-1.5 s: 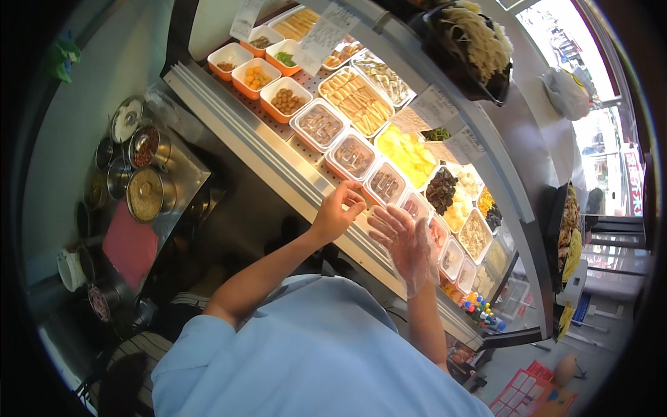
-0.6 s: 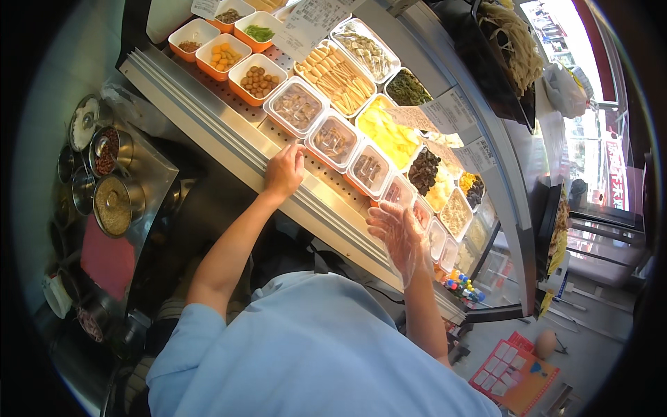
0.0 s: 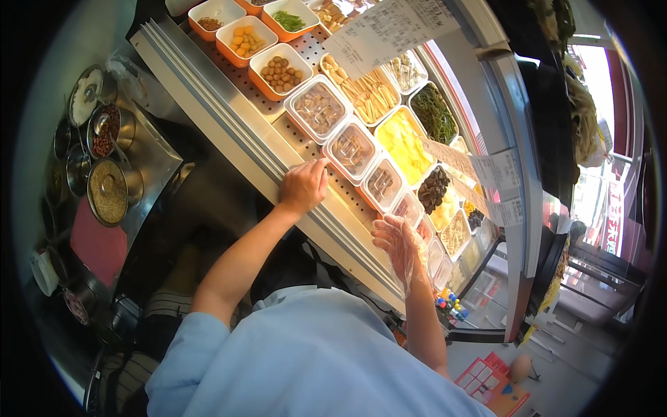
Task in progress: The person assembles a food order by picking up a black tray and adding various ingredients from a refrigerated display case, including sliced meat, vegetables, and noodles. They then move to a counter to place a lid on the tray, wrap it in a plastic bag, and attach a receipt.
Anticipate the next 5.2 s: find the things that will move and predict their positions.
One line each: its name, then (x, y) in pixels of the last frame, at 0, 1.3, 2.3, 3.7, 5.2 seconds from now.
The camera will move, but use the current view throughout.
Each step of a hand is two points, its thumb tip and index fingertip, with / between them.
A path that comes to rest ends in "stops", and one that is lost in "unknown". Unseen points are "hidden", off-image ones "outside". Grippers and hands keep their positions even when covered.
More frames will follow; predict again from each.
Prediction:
long paper receipt: outside outside outside outside (347, 193)
left hand: (324, 170)/(327, 161) (311, 164)/(313, 156) (308, 161)/(306, 151) outside (349, 189)/(343, 188)
right hand: (407, 223)/(386, 218) (404, 238)/(393, 230) (411, 251)/(405, 243) (411, 237)/(401, 226) (415, 236)/(377, 210)

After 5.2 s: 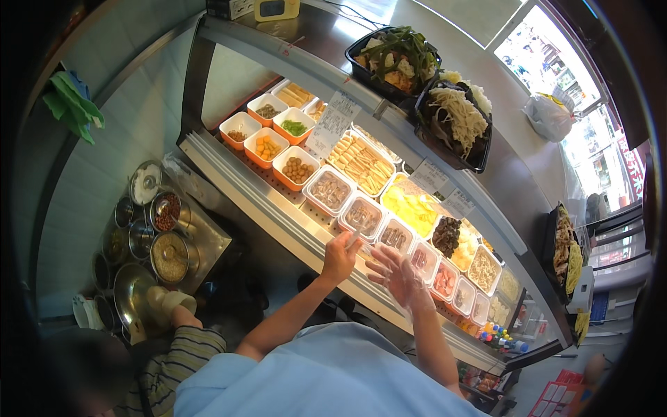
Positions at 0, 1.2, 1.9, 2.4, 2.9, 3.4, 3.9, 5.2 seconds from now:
long paper receipt: (352, 240) (291, 241) (262, 289) (278, 348) (272, 398) outside hidden outside
black plastic tray: (393, 63) (393, 63) (396, 60) (298, 53) (126, 260) (132, 288) (129, 273) (193, 401)
left hand: (358, 242)/(355, 242) (305, 244)/(304, 235) (277, 285)/(275, 276) (291, 350)/(286, 342) (286, 401)/(282, 401) outside outside outside
right hand: (408, 257)/(379, 249) (397, 119)/(393, 109) (403, 80)/(398, 75) (344, 85)/(328, 82) (157, 251)/(150, 248) (147, 275)/(128, 270) (147, 261)/(135, 249) (198, 381)/(194, 376)

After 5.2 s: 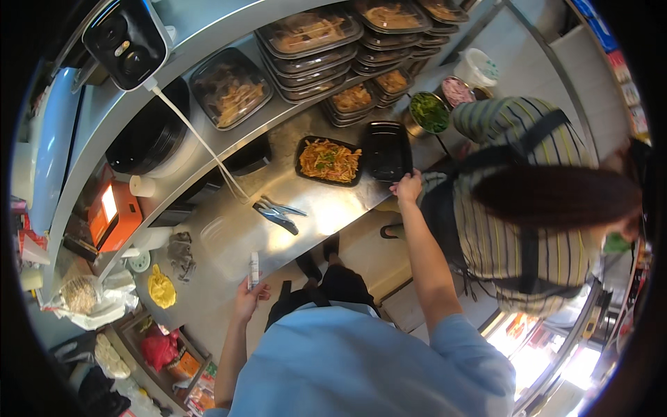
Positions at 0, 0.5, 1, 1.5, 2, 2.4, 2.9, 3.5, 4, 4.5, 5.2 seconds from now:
long paper receipt: (254, 269) (275, 242) (213, 299) (208, 280) (201, 281) stops
black tray of seasoned noodles: (329, 161) (329, 161) (329, 161) (329, 161) (329, 161) (329, 161) (329, 161) (323, 169) (318, 182) (313, 187) (313, 187)
yellow cloth: (160, 287) (160, 287) (160, 287) (160, 287) (160, 287) (159, 295) (350, 209) (364, 173) (334, 140) (341, 144) (341, 144)
stack of lidded black food trays: (351, 103) (351, 103) (351, 103) (351, 103) (351, 103) (351, 103) (351, 103) (351, 103) (351, 103) (337, 104) (341, 99)
left hand: (261, 283)/(260, 273) (279, 247)/(281, 240) (214, 295)/(213, 291) (210, 285)/(207, 278) (206, 305)/(200, 299) (218, 329)/(214, 323) (263, 254)/(263, 242) (274, 157)/(277, 160) (285, 180)/(276, 168) (315, 101)/(313, 105) (286, 137)/(275, 131)
right hand: (405, 173)/(407, 169) (387, 180)/(393, 176) (381, 182)/(383, 182) (353, 268)/(351, 250) (181, 281)/(174, 268) (165, 297)/(162, 289) (338, 221)/(348, 212) (359, 192)/(358, 178) (326, 147)/(335, 136) (345, 94)/(356, 106) (390, 75)/(401, 89)

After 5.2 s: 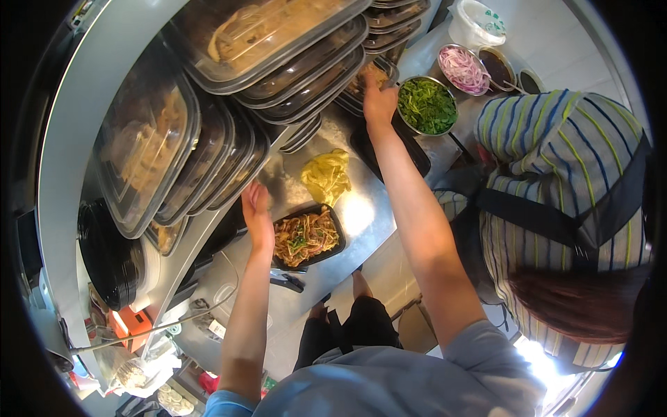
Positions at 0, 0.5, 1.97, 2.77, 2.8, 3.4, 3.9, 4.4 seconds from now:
black tray of seasoned noodles: (306, 237) (306, 237) (297, 264) (258, 294) (258, 294) (258, 294) (262, 296) (257, 302)
clear plastic lid: (238, 305) (238, 305) (238, 305) (240, 365) (242, 362) (274, 313) (259, 298) (255, 304)
left hand: (259, 189)/(249, 179) (262, 236)/(257, 228) (276, 323)/(267, 315) (257, 374)/(250, 370) (255, 371)/(249, 367) (268, 322)/(268, 318) (254, 309)/(255, 306) (252, 309)/(239, 300)
right hand: (366, 70)/(388, 81) (364, 74)/(366, 84) (309, 238)/(328, 237) (271, 284)/(279, 273) (269, 292)/(276, 282) (289, 278)/(288, 269) (282, 256)/(281, 251) (288, 266)/(274, 255)

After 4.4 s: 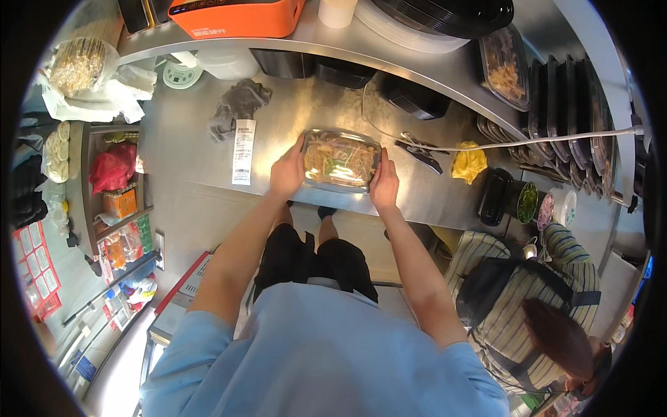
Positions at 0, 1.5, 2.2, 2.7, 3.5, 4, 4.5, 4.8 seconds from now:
black tray of seasoned noodles: (341, 161) (298, 160) (298, 160) (298, 160) (334, 159) (370, 185) (320, 150) (309, 171)
clear plastic lid: (341, 160) (298, 160) (298, 160) (298, 160) (334, 158) (370, 185) (320, 150) (309, 171)
white plastic bag with yellow logo: hidden (84, 113) (72, 160) (109, 212) (269, 179) (254, 173) (289, 192) (299, 154)
left hand: (300, 156)/(300, 136) (86, 117)/(87, 117) (84, 206)/(79, 213) (133, 243)/(124, 237) (244, 160)/(247, 149) (223, 176)/(230, 165) (266, 155)/(269, 139) (269, 164)/(263, 139)
right hand: (380, 166)/(384, 148) (300, 192)/(312, 174) (78, 165)/(80, 144) (111, 197)/(117, 194) (334, 158)/(346, 151) (387, 195)/(397, 195) (339, 180)/(352, 159) (361, 154)/(364, 146)

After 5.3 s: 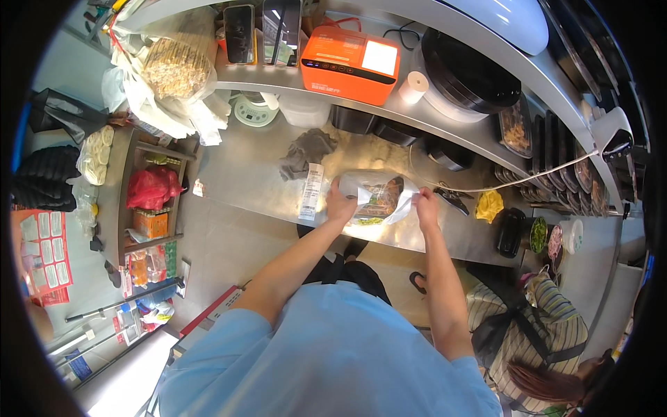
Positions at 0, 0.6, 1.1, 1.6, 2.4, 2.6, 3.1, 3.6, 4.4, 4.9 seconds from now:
long paper receipt: (312, 191) (312, 191) (387, 90) (378, 66) (369, 212) (361, 203) (359, 201) (364, 204) (376, 198) (382, 195)
white plastic bag with yellow logo: (375, 200) (384, 198) (384, 198) (384, 198) (376, 197) (364, 198) (367, 190) (367, 190) (367, 172) (378, 192)
black and silver plier stapler: (452, 197) (452, 197) (452, 197) (452, 197) (452, 197) (452, 197) (439, 202) (410, 199) (394, 190) (440, 204)
left hand: (361, 195)/(335, 177) (303, 184)/(295, 173) (372, 80)/(380, 80) (366, 76)/(388, 65) (371, 214)/(378, 184) (362, 194)/(366, 183) (357, 190)/(354, 185) (366, 192)/(363, 191) (376, 196)/(378, 190) (174, 58)/(164, 61)
right hand: (414, 197)/(413, 196) (436, 200)/(445, 191) (418, 215)/(424, 209) (420, 233)/(419, 231) (376, 218)/(377, 217) (370, 204)/(369, 204) (438, 222)/(447, 205) (422, 182)/(422, 175) (406, 179)/(406, 172) (428, 215)/(447, 213)

